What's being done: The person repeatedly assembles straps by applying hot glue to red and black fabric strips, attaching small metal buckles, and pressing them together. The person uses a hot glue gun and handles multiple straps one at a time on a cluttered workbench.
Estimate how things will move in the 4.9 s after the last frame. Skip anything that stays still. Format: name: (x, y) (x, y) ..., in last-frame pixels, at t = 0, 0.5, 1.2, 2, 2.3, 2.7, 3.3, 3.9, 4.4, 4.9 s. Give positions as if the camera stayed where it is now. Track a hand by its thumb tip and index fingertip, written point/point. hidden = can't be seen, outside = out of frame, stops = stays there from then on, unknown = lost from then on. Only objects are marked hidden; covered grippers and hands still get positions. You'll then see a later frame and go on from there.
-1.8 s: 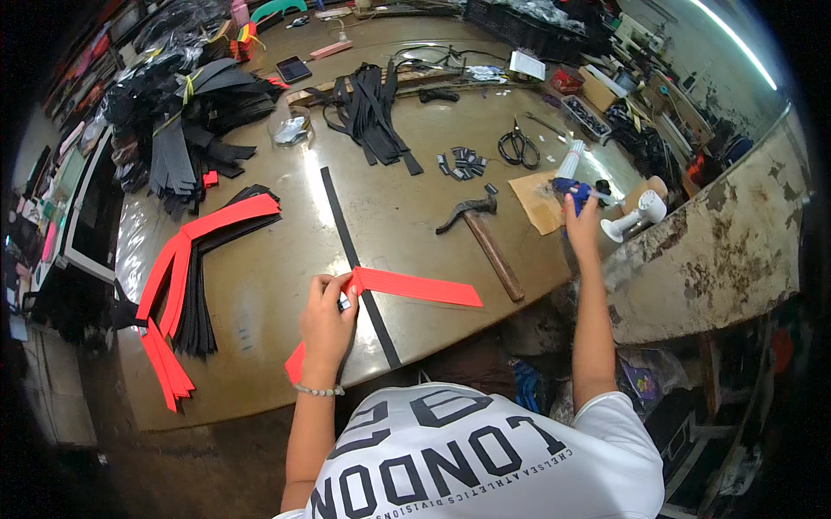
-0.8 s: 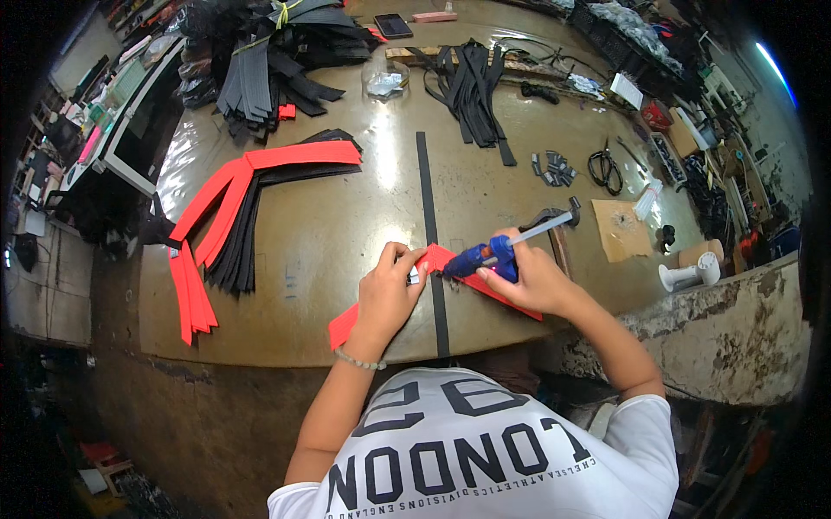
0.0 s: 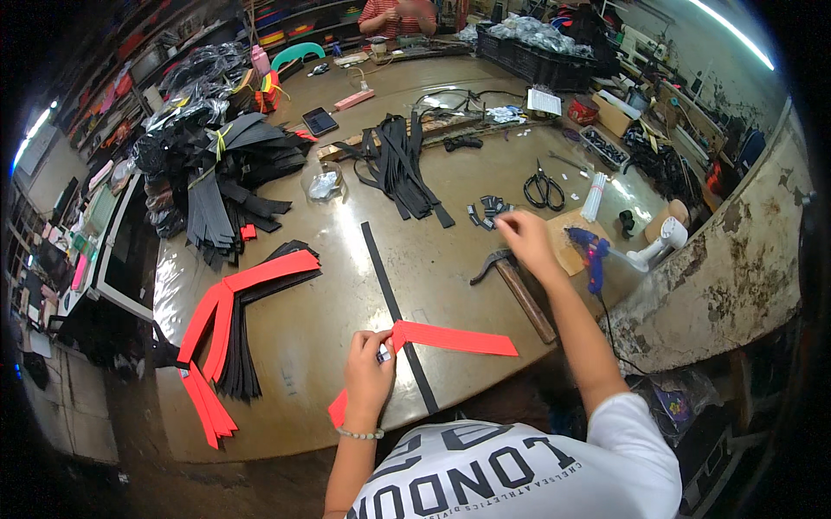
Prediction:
wooden-handled hammer: (515, 287) (515, 287) (515, 287) (515, 287) (515, 287) (515, 287) (515, 287) (515, 287) (515, 287) (490, 285)
red V-shaped strap: (403, 332) (404, 332) (406, 331) (412, 344) (414, 348) (415, 347) (414, 345) (423, 345) (423, 347) (415, 345)
black fabric strip: (396, 317) (396, 317) (396, 317) (396, 317) (396, 317) (396, 317) (396, 342) (401, 322) (402, 324) (396, 314)
bunch of small labels: (383, 353) (383, 353) (400, 353) (343, 391) (381, 362) (391, 361) (394, 365) (404, 360) (399, 367) (386, 375)
small dark folded label: hidden hidden (427, 326) (373, 371) (402, 352) (408, 350) (410, 353) (408, 352) (411, 354) (404, 350)
left hand: (391, 342)/(390, 335) (391, 341)/(390, 334) (423, 335)/(419, 325) (365, 371)/(364, 376) (401, 352)/(394, 357) (407, 353)/(398, 349) (408, 356)/(405, 345) (417, 354)/(409, 340) (407, 359)/(406, 344) (393, 365)/(388, 356)
right hand: (498, 224)/(500, 220) (471, 220)/(469, 215) (434, 333)/(432, 315) (433, 348)/(429, 340) (437, 353)/(433, 346) (437, 356)/(432, 345) (425, 356)/(417, 351) (412, 330)/(417, 323) (446, 367)/(423, 354) (493, 300)/(498, 307)

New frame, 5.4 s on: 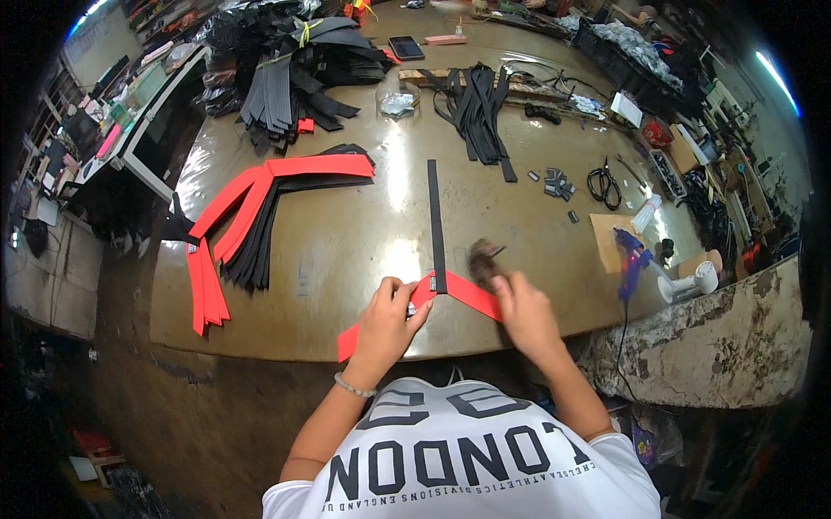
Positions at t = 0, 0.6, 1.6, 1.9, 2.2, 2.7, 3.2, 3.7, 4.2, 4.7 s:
blue hot glue gun: (632, 254) (632, 254) (632, 254) (632, 254) (632, 254) (590, 223) (486, 251) (530, 270) (636, 257) (636, 257)
wooden-handled hammer: (493, 274) (562, 244) stops
red V-shaped strap: (444, 283) (435, 255) (439, 283) (442, 282) stops
black fabric strip: (438, 245) (448, 225) (433, 289) (436, 292) (437, 300) (445, 296) stops
bunch of small labels: (410, 309) (418, 302) (415, 287) hidden hidden hidden hidden (414, 301) (413, 281) (431, 273)
small dark folded label: (432, 284) (427, 261) hidden hidden hidden hidden hidden hidden hidden hidden
left hand: (424, 301)/(416, 290) (435, 286)/(427, 281) (423, 283)/(422, 274) (427, 289)/(433, 276) (427, 287)/(431, 270) (427, 295)/(425, 288) (426, 293)/(429, 285) (429, 290)/(427, 273) (403, 242)/(413, 215) (435, 268)/(428, 234)
right hand: (496, 286)/(508, 288) (423, 253)/(424, 262) (441, 292)/(435, 279) (441, 317)/(442, 309) (527, 316)/(536, 309) (582, 234)/(593, 227) (477, 267)/(489, 245) (528, 284)/(534, 272) (503, 278)/(496, 271) (456, 261)/(450, 261)

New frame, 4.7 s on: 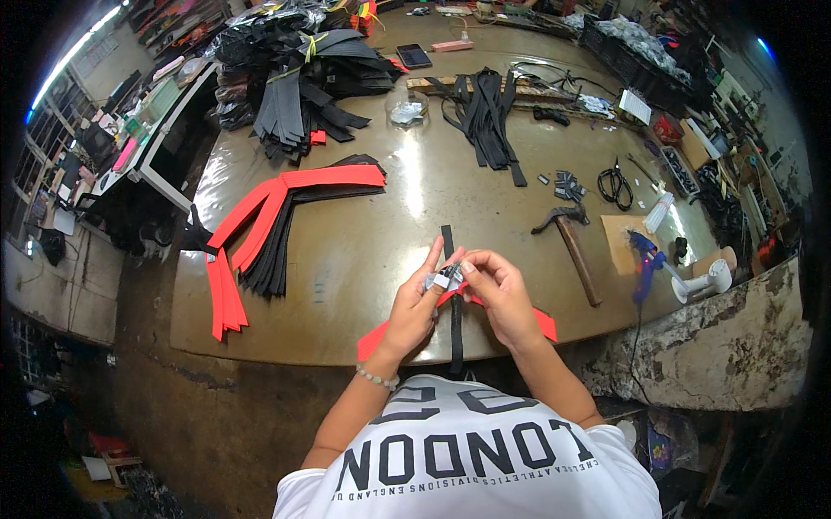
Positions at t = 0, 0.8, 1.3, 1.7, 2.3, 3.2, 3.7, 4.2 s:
bunch of small labels: (441, 279) (417, 269) (394, 254) (403, 262) (417, 267) (412, 364) (415, 354) (430, 290)
small white printed label: hidden hidden hidden (415, 266) (474, 264) (447, 367) (455, 359) (455, 287)
left hand: (445, 275)/(438, 241) (393, 226)/(424, 207) (389, 213)/(390, 199) (393, 223)/(400, 196) (441, 256)/(451, 252) (444, 369)/(444, 360) (446, 352)/(445, 342) (456, 285)/(451, 287)
right hand: (465, 266)/(459, 267) (434, 255)/(433, 237) (433, 275)/(432, 272) (426, 277)/(429, 266) (499, 271)/(493, 269) (456, 364)/(453, 357) (466, 359)/(459, 363) (464, 284)/(463, 289)

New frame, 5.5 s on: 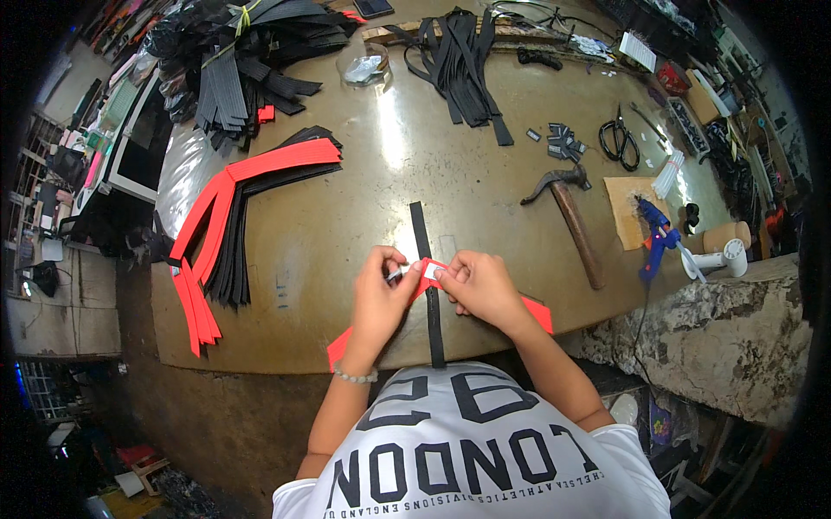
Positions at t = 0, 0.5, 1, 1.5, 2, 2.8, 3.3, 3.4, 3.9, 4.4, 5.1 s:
wooden-handled hammer: (571, 222) (571, 222) (571, 222) (571, 222) (574, 212) (559, 222) (556, 221) stops
red V-shaped strap: (427, 270) (427, 270) (432, 265) (438, 267) (430, 276) (428, 278) (427, 280) (441, 280) (174, 249) stops
black fabric strip: (432, 293) (432, 293) (434, 290) (444, 252) (416, 233) (424, 226) (435, 231) (459, 239) (155, 240) (155, 259) (155, 259)
bunch of small labels: (395, 274) (410, 302) (409, 278) (422, 285) (397, 281) (410, 279) (395, 295) (414, 277) (289, 271) (182, 264) (337, 305)
small white printed label: (434, 271) (434, 270) (443, 272) (443, 272) (443, 272) (441, 280) (439, 285) (454, 288) hidden hidden hidden
black fabric strip: hidden hidden hidden hidden hidden hidden hidden hidden hidden (497, 125) (469, 188)
left hand: (417, 269)/(398, 262) (427, 299)/(423, 288) (426, 275)/(410, 270) (436, 280)/(426, 268) (398, 276)/(397, 258) (423, 276)/(407, 270) (409, 297)/(399, 283) (414, 282)/(411, 270) (162, 260)/(161, 260) (186, 241)/(188, 252) (358, 289)/(367, 287)
right hand: (436, 273)/(450, 282) (438, 273)/(451, 282) (447, 290)/(451, 270) (429, 239)/(427, 231) (578, 219)/(582, 233) (554, 230)/(572, 232) (555, 233)/(575, 228) (557, 231)/(576, 227) (554, 235)/(573, 233) (501, 130)/(512, 129) (472, 190)/(466, 190)

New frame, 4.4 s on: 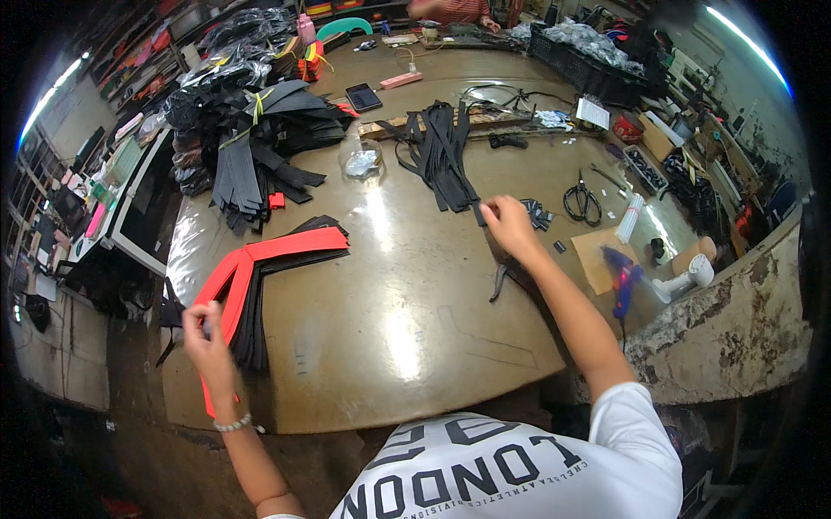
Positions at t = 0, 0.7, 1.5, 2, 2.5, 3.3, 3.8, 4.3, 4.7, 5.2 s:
blue hot glue gun: (622, 272) (622, 272) (622, 272) (622, 272) (622, 272) (622, 272) (622, 272) (623, 256) (627, 248) (476, 310)
bunch of small labels: (206, 328) (351, 371) (412, 396) (408, 398) hidden hidden hidden hidden hidden hidden
black fabric strip: (476, 208) (456, 263) (443, 305) (409, 304) (409, 302) (412, 306) (416, 306) (419, 305) stops
left hand: (212, 308)/(211, 318) (369, 355)/(376, 355) (438, 389)/(430, 389) (426, 392)/(418, 388) (436, 409)/(431, 400) (433, 413)/(427, 411) (438, 413)/(435, 400) (440, 412)/(439, 400) stops
right hand: (480, 212)/(489, 209) (460, 266)/(455, 267) (431, 326)/(430, 326) (394, 243)/(399, 235) (394, 239)/(400, 236) (397, 240)/(399, 235) (446, 226)/(444, 219) (631, 270)/(645, 257) (629, 249)/(632, 252) (483, 323)/(486, 295)

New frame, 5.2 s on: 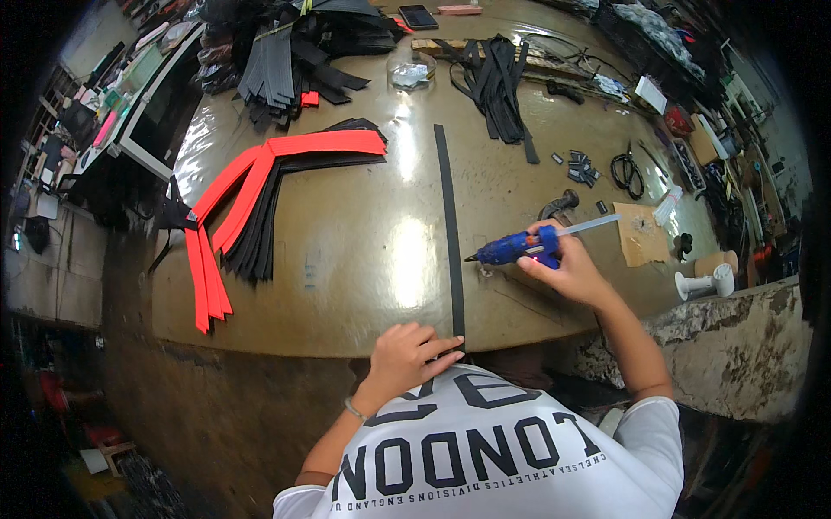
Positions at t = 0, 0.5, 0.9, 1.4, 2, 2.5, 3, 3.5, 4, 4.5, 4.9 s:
blue hot glue gun: (519, 247) (505, 227) (600, 192) (663, 249) (663, 249) (663, 249) (663, 249) (664, 229) (501, 223) (510, 275) (665, 252)
bunch of small labels: hidden hidden (432, 354) (423, 322) (399, 236) (416, 265) (421, 267) (425, 268) (428, 267) (427, 265) (410, 268)
red V-shaped strap: (270, 147) (270, 147) (270, 147) (270, 151) (535, 198) (454, 248) stops
left hand: (455, 356)/(457, 342) (456, 357)/(458, 340) (460, 360)/(460, 325) (274, 165)/(256, 164) (462, 219)/(445, 202) (440, 255)/(422, 257) (445, 265)/(450, 256) (440, 262)/(439, 251) (441, 262)/(439, 251) (439, 261)/(436, 251) (428, 254)/(425, 243)
right hand: (520, 263)/(526, 234) (503, 240)/(514, 219) (597, 219)/(610, 203) (649, 284)/(646, 296) (540, 214)/(554, 156) (464, 254)/(468, 244) (468, 263)/(462, 246) (652, 221)/(660, 224) (496, 228)/(516, 216) (504, 286)/(520, 265) (657, 257)/(656, 280)

